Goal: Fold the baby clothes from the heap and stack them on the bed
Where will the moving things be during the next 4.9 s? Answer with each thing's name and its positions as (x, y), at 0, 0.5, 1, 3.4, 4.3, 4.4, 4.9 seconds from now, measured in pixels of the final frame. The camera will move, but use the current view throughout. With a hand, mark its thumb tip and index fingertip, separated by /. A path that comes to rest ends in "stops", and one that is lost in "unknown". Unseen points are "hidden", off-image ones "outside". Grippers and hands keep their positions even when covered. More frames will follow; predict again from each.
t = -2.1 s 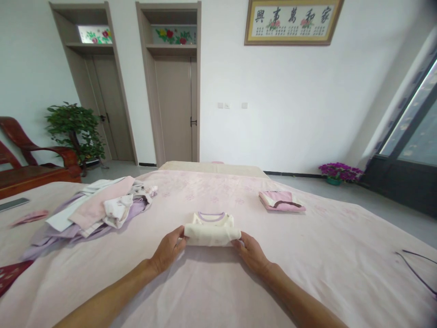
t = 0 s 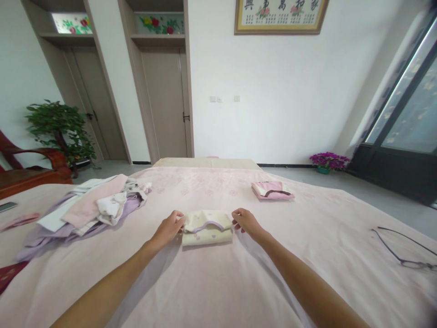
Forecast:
cream baby top with purple collar: (208, 228) (206, 229) (206, 229) hidden (276, 186) stops
white baby shirt with pink sleeves: (87, 201) (87, 201) (87, 201) hidden (84, 194) (87, 194) (96, 189)
left hand: (184, 218)/(184, 218) (187, 223)/(186, 218) (186, 231)/(184, 225) (205, 230)/(206, 225) (101, 209)/(96, 198) (91, 209)/(78, 202) (142, 195)/(141, 193)
right hand: (234, 216)/(233, 217) (223, 219)/(227, 214) (232, 230)/(229, 217) unknown

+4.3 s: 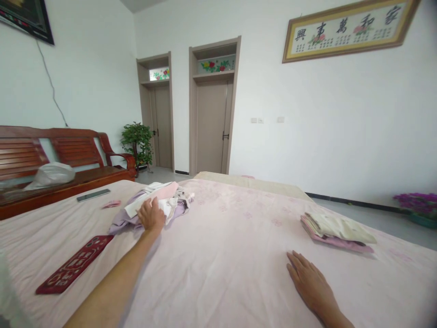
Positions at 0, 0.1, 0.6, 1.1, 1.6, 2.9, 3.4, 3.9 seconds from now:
white baby shirt with pink sleeves: (154, 195) (154, 195) (165, 193) (209, 244) (216, 244) (258, 260) (285, 249) (281, 265)
left hand: (163, 209)/(161, 199) (155, 208)/(149, 200) (194, 205)/(193, 203) outside (219, 258)/(221, 259) (252, 241)/(261, 235) (228, 220)/(224, 218) unknown
right hand: (290, 268)/(287, 254) (290, 267)/(288, 255) (292, 265)/(289, 255) (295, 266)/(291, 256) (289, 269)/(282, 265) (259, 243)/(253, 237) (326, 215)/(321, 223) (339, 217)/(340, 229)

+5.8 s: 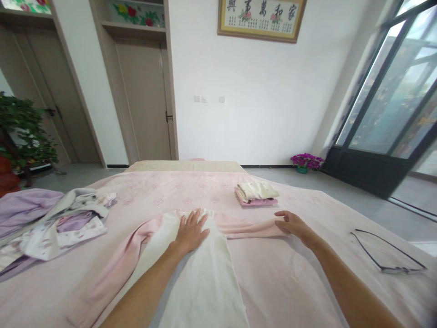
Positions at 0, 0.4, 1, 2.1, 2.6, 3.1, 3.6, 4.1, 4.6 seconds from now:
white baby shirt with pink sleeves: (195, 269) (198, 270) (189, 269) (179, 273) (181, 270) (181, 270) stops
left hand: (208, 230)/(207, 216) (208, 230)/(208, 218) (233, 259)/(238, 242) (80, 248)/(78, 254) (85, 232)/(92, 226) (125, 232)/(123, 237) (124, 221)/(126, 221) (171, 232)/(173, 219) (116, 243)/(122, 237)
right hand: (275, 220)/(276, 216) (292, 234)/(285, 224) (253, 216)/(254, 218) (202, 237)/(205, 223) (202, 238)/(204, 223) (204, 237)/(206, 222) (204, 237)/(206, 222) (212, 230)/(210, 219) (232, 232)/(224, 223)

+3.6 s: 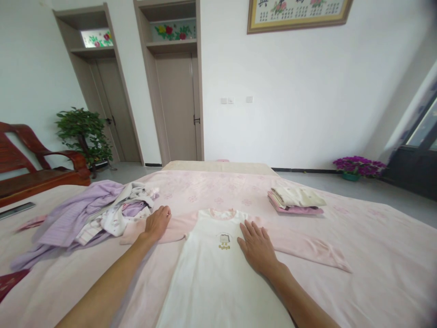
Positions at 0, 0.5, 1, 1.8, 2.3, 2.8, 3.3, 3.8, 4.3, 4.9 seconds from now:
white baby shirt with pink sleeves: (220, 268) (222, 268) (222, 269) (222, 269) (222, 271) (222, 274) (223, 274) (219, 292) (220, 285) (229, 284)
left hand: (168, 214)/(169, 214) (208, 230)/(208, 218) (164, 232)/(168, 228) (189, 231)/(196, 224) (156, 228)/(156, 217) (160, 239)/(163, 225) (129, 236)/(124, 229) (187, 242)/(183, 226) (162, 313)/(157, 313) (183, 320)/(188, 320)
right hand: (240, 240)/(242, 225) (248, 234)/(244, 223) (269, 240)/(259, 228) (269, 239)/(260, 229) (272, 230)/(273, 221) (242, 248)/(241, 231) (247, 246)/(247, 230) (200, 241)/(196, 239) (209, 215)/(209, 213) (238, 193)/(239, 192)

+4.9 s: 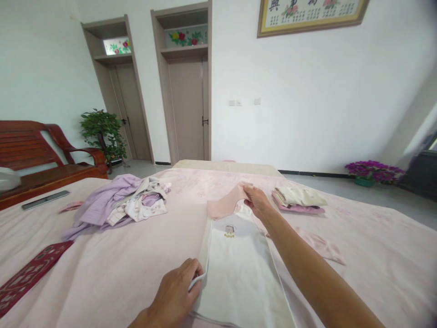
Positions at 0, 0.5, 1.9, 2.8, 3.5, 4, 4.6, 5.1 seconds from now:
white baby shirt with pink sleeves: (234, 259) (236, 262) (228, 263) (236, 252) (235, 249) (235, 251) (237, 250) (239, 261)
left hand: (197, 282)/(200, 282) (215, 249)/(216, 240) (210, 230)/(214, 227) (218, 209)/(215, 207) (214, 210)/(213, 207) (215, 209)/(213, 207) (223, 215)/(217, 205) (231, 225)/(226, 211)
right hand: (243, 188)/(244, 188) (251, 200)/(251, 199) (237, 236)/(231, 232) (214, 276)/(209, 275) (210, 283)/(214, 285) (208, 289)/(218, 291) (213, 294)/(208, 257) (222, 323)/(211, 297)

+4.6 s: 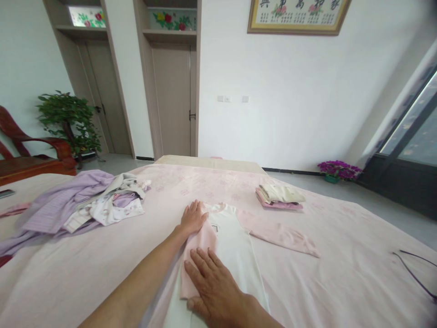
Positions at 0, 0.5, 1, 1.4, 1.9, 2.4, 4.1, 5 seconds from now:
white baby shirt with pink sleeves: (220, 251) (221, 264) (226, 265) (221, 259) (227, 264) (221, 264) (209, 263) (213, 261)
left hand: (207, 214)/(201, 203) (214, 225)/(210, 210) (228, 284)/(231, 254) outside/(259, 318) (231, 230)/(232, 222) (208, 207)/(207, 204) unknown
right hand: (190, 307)/(186, 265) outside/(187, 311) outside (309, 238)/(305, 230) (255, 213)/(253, 212) (265, 250)/(255, 238) outside (234, 219)/(226, 212)

